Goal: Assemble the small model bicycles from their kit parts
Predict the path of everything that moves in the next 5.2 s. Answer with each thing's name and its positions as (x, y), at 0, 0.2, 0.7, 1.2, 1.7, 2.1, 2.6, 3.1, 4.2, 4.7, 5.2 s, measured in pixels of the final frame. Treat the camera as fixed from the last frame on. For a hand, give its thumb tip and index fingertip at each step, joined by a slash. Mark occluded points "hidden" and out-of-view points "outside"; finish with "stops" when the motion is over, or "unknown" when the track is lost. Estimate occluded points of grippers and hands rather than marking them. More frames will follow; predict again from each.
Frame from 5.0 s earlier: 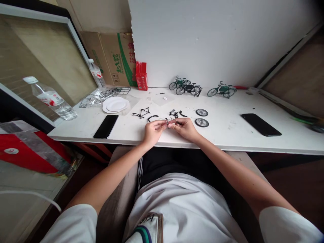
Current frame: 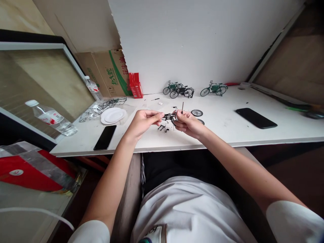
black model bicycle frame: (168, 117) (169, 117) (170, 118) (170, 118) (170, 117) (169, 118) (165, 117) (162, 117) (150, 108) (157, 108) (156, 111)
small thin screwdriver: (182, 109) (182, 109) (188, 109) (187, 109) (186, 110) (185, 110) (185, 111) (183, 114) (179, 120) (180, 119) (184, 123)
left hand: (168, 114)/(164, 116) (168, 114)/(166, 116) (170, 115)/(166, 117) (169, 114)/(166, 117) (170, 114)/(166, 117) (169, 114)/(166, 116) (160, 105)/(159, 110) (163, 115)/(162, 111) (153, 108)/(155, 108) (162, 109)/(164, 109) (160, 112)/(160, 111)
right hand: (177, 112)/(178, 118) (177, 112)/(179, 119) (177, 114)/(181, 119) (176, 112)/(183, 120) (175, 113)/(181, 120) (175, 113)/(181, 120) (176, 117)/(174, 117) (175, 119)/(172, 119) (181, 117)/(180, 114) (181, 118)/(180, 119) (182, 113)/(180, 114)

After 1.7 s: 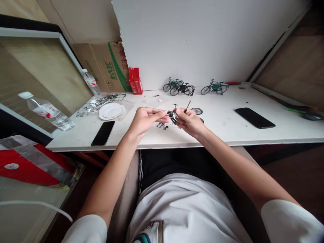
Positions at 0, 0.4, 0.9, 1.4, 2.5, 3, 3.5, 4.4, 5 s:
black model bicycle frame: (170, 114) (169, 115) (165, 114) (162, 113) (150, 104) (157, 104) (155, 107) (155, 111) (162, 112)
small thin screwdriver: (187, 107) (186, 107) (186, 108) (184, 111) (179, 118) (179, 117) (183, 121) (177, 120) (179, 118)
left hand: (170, 111)/(166, 113) (170, 111)/(166, 113) (160, 101)/(159, 106) (164, 112)/(162, 108) (153, 104)/(154, 104) (162, 106)/(164, 105) (160, 109)/(160, 107) (152, 108)/(158, 106) (163, 117)/(163, 111)
right hand: (176, 110)/(181, 117) (175, 110)/(181, 117) (176, 114)/(174, 115) (175, 116)/(172, 116) (180, 115)/(180, 112) (180, 116)/(180, 117) (182, 110)/(179, 111) (172, 118)/(168, 118) (175, 115)/(172, 114)

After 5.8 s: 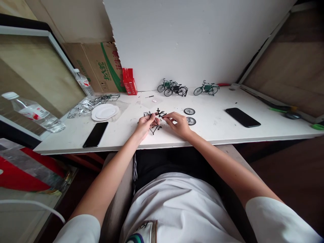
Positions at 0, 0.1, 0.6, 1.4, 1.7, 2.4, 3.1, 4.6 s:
black model bicycle frame: (154, 124) (154, 124) (155, 123) (154, 123) (154, 123) (154, 123) (154, 124) (148, 126)
left hand: (156, 113)/(158, 116) (157, 113)/(158, 116) (158, 115)/(159, 116) (158, 115)/(159, 117) (158, 115)/(159, 117) (159, 115)/(159, 117) (158, 115)/(159, 117) (157, 125)/(157, 127)
right hand: (165, 119)/(163, 119) (165, 120)/(162, 119) (164, 121)/(160, 119) (163, 123)/(159, 121) (163, 122)/(160, 121) (164, 121)/(160, 120) (163, 122)/(159, 121) (164, 126)/(164, 127)

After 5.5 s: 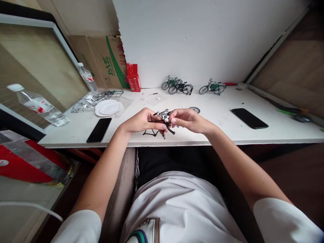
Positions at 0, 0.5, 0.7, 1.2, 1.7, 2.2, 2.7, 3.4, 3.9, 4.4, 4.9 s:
black model bicycle frame: (157, 127) (158, 129) (158, 131) (157, 130) (157, 130) (159, 132) (161, 129) (158, 123) (160, 125) (162, 122) (159, 120)
left hand: (167, 129)/(168, 128) (167, 132)/(167, 132) (167, 133)/(166, 134) (167, 130)/(165, 132) (166, 128)/(166, 131) (166, 128)/(169, 130) (166, 121)/(166, 128) (163, 115)/(164, 118) (166, 115)/(167, 122) (168, 110)/(170, 116) (166, 112)/(166, 112)
right hand: (171, 121)/(170, 124) (171, 123)/(169, 126) (170, 125)/(170, 127) (169, 124)/(168, 125) (169, 122)/(168, 122) (170, 124)/(168, 124) (169, 119)/(167, 119) (172, 114)/(174, 115) (169, 123)/(164, 113) (171, 117)/(168, 114) (169, 117)/(169, 117)

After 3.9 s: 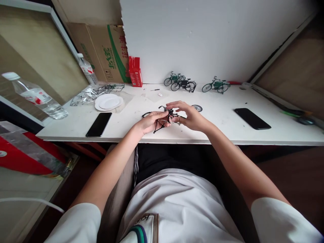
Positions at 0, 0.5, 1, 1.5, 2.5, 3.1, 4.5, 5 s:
black model bicycle frame: (163, 122) (164, 119) (162, 117) (162, 115) (158, 115) (164, 117) (168, 116) (168, 117)
left hand: (169, 112)/(170, 119) (171, 106)/(172, 113) (169, 108)/(169, 108) (171, 110)/(168, 109) (165, 110)/(164, 112) (173, 115)/(171, 115) (179, 115)/(174, 114) (178, 115)/(174, 115)
right hand: (172, 120)/(166, 109) (174, 114)/(171, 111) (172, 114)/(172, 114) (177, 114)/(176, 112) (183, 130)/(182, 132) (181, 109)/(180, 113) (178, 110)/(177, 114) (178, 112)/(176, 116)

